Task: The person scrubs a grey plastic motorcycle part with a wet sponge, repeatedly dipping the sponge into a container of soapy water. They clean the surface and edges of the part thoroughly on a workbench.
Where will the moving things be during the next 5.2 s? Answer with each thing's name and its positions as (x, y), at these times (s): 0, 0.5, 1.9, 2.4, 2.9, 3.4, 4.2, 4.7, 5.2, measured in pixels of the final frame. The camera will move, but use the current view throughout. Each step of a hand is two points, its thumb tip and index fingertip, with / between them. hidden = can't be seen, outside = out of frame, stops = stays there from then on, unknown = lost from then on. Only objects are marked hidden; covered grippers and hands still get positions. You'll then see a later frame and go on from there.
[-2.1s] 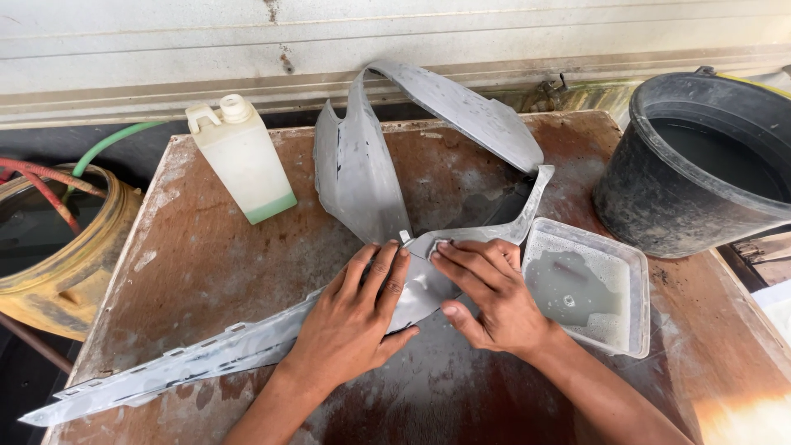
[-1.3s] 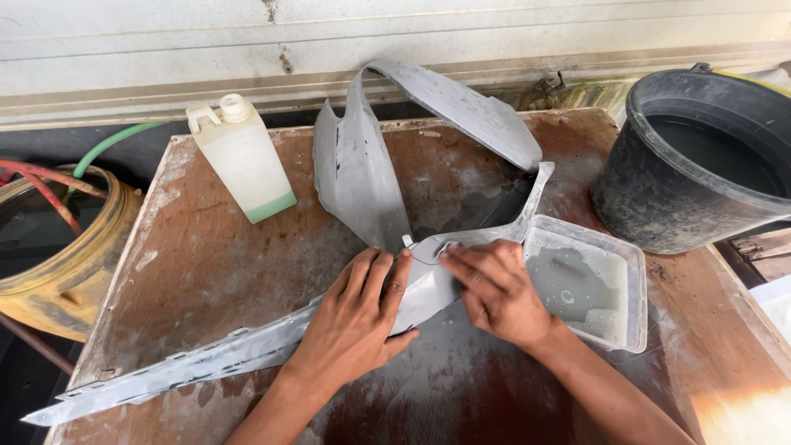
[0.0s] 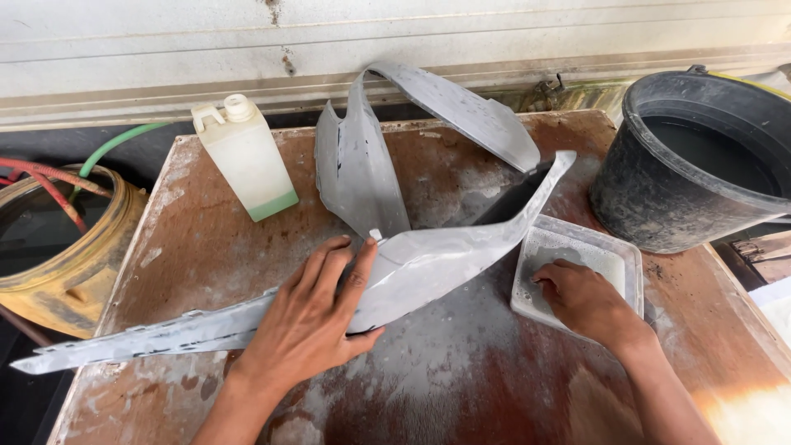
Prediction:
long grey motorcycle fairing panel: (340, 294) (343, 308) (340, 297) (341, 271) (333, 260) (344, 252) (360, 255) (369, 257) (374, 258)
small dark scrubbing sponge: (539, 282) (468, 263) (478, 252) (497, 193) (493, 173) (513, 157) (549, 275) (505, 237) (380, 250)
left hand: (380, 332)/(370, 236) (392, 342)/(375, 255) (410, 321)/(368, 228) (404, 299)/(354, 184) (336, 325)/(297, 217) (330, 301)/(305, 230) (354, 301)/(325, 232) (371, 296)/(335, 239) (376, 295)/(345, 239)
right hand: (547, 291)/(537, 279) (480, 286)/(465, 268) (484, 282)/(476, 260) (509, 201)/(497, 192) (507, 177)/(492, 171) (526, 163)/(513, 157) (557, 288)/(551, 280) (520, 253)/(501, 242) (391, 285)/(366, 259)

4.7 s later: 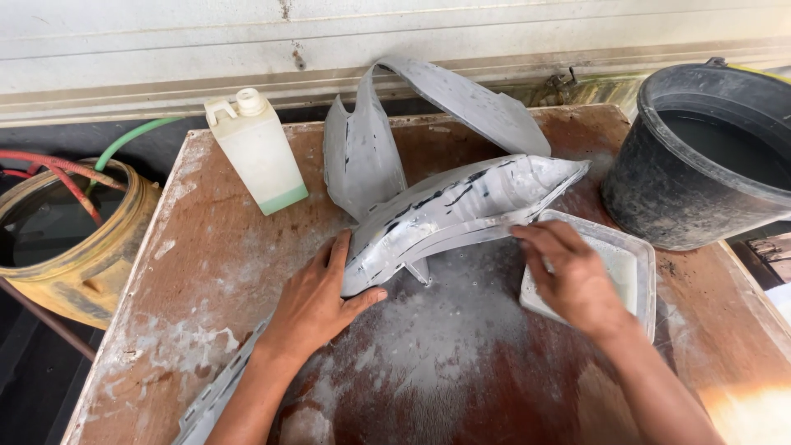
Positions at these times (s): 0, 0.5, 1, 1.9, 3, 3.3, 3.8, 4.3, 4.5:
small dark scrubbing sponge: (514, 231) (388, 242) hidden hidden hidden hidden hidden hidden hidden
left hand: (379, 288)/(343, 232) (383, 288)/(354, 231) (380, 284)/(356, 230) (376, 299)/(351, 238) (386, 284)/(379, 239) stops
right hand: (529, 248)/(510, 236) (399, 277)/(374, 251) (416, 266)/(418, 216) (448, 245)/(461, 193) (414, 278)/(423, 216) (421, 269)/(429, 214) (383, 322)/(381, 256) (410, 267)/(414, 210) (391, 294)/(397, 231)

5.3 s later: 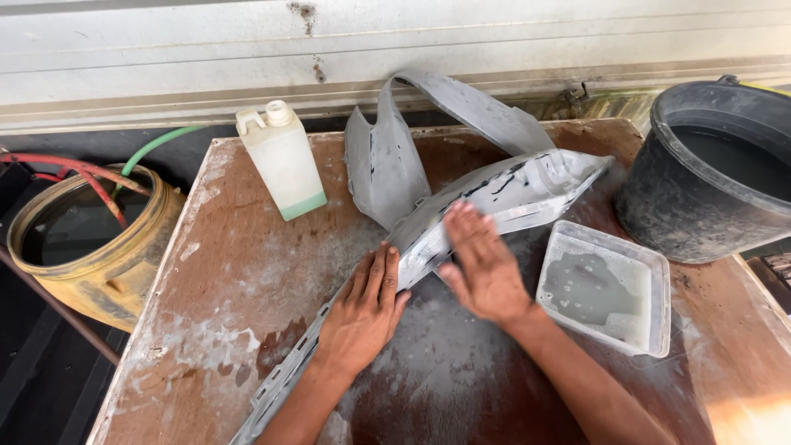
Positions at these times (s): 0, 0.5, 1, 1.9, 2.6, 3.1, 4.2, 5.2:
right hand: (441, 271)/(454, 210) (428, 281)/(437, 219) (415, 312)/(409, 258) (454, 256)/(462, 209) (446, 274)/(453, 216) (442, 276)/(451, 217) (442, 266)/(449, 210) (427, 271)/(429, 219)

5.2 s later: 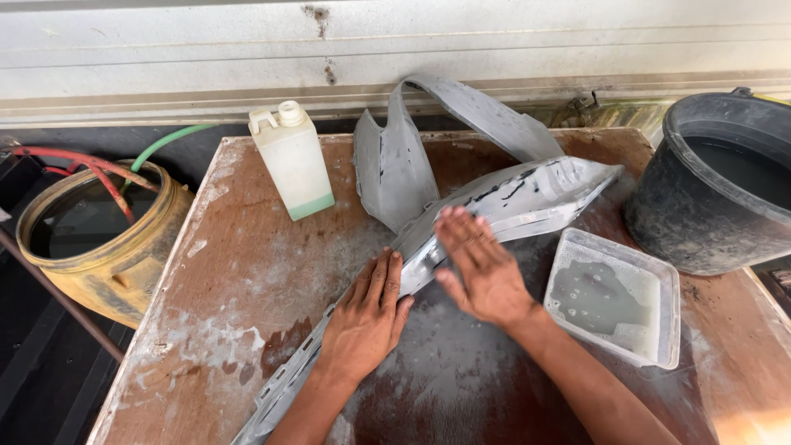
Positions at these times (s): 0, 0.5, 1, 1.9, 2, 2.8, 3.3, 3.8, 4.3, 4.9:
right hand: (437, 273)/(439, 222) (428, 290)/(431, 232) (425, 299)/(421, 246) (420, 292)/(425, 232) (415, 305)/(413, 247) (444, 256)/(451, 207) (418, 307)/(420, 245) (445, 261)/(451, 216) (418, 309)/(417, 259) (418, 301)/(419, 246)

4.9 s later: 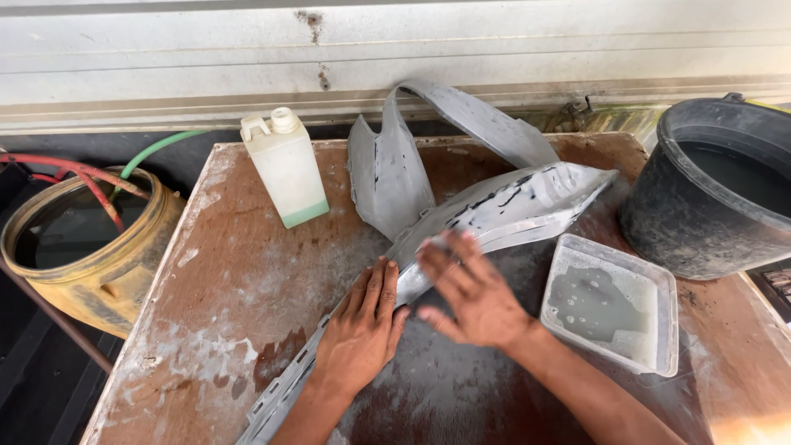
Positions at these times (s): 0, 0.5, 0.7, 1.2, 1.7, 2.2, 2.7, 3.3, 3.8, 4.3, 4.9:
right hand: (417, 311)/(417, 255) (446, 269)/(444, 225) (415, 325)/(415, 267) (441, 291)/(443, 236) (463, 265)/(471, 215) (439, 295)/(447, 236) (414, 333)/(412, 274) (468, 265)/(479, 213) (457, 281)/(467, 222) (419, 330)/(414, 270) (459, 273)/(467, 224)

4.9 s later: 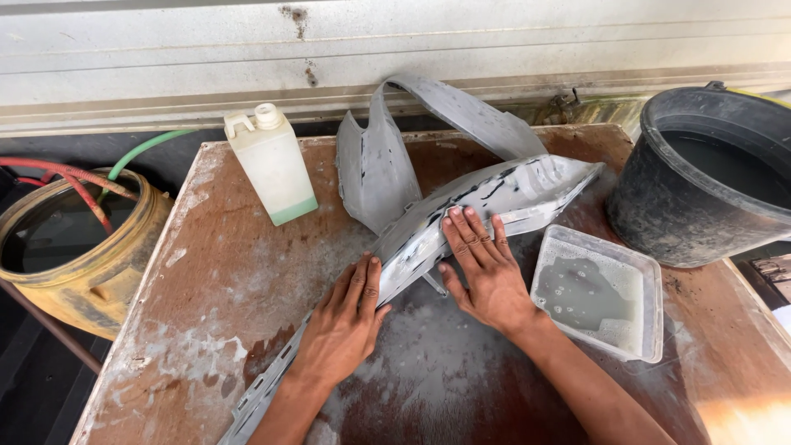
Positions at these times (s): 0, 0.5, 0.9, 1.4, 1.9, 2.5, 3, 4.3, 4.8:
long grey motorcycle fairing panel: (394, 253) (396, 255) (388, 258) (370, 250) (330, 263) (309, 273) (314, 278) (339, 267) (350, 265)
small dark scrubbing sponge: hidden hidden hidden hidden hidden hidden (568, 266) (562, 252) (398, 249)
clear square plastic tub: (597, 293) (597, 293) (597, 293) (597, 293) (597, 293) (597, 293) (591, 292) (608, 301) (616, 304)
left hand: (386, 308)/(371, 260) (406, 295)/(382, 244) (440, 257)/(419, 202) (409, 251)/(389, 197) (339, 284)/(315, 227) (315, 301)/(295, 245) (331, 306)/(299, 247) (388, 290)/(359, 225) (394, 278)/(373, 223)
right hand: (443, 268)/(449, 219) (522, 232)/(507, 206) (551, 278)/(545, 275) (557, 279)/(552, 278) (561, 274)/(559, 272) (536, 275)/(539, 295) (555, 270)/(553, 271) (572, 271)/(567, 255) (408, 284)/(389, 259)

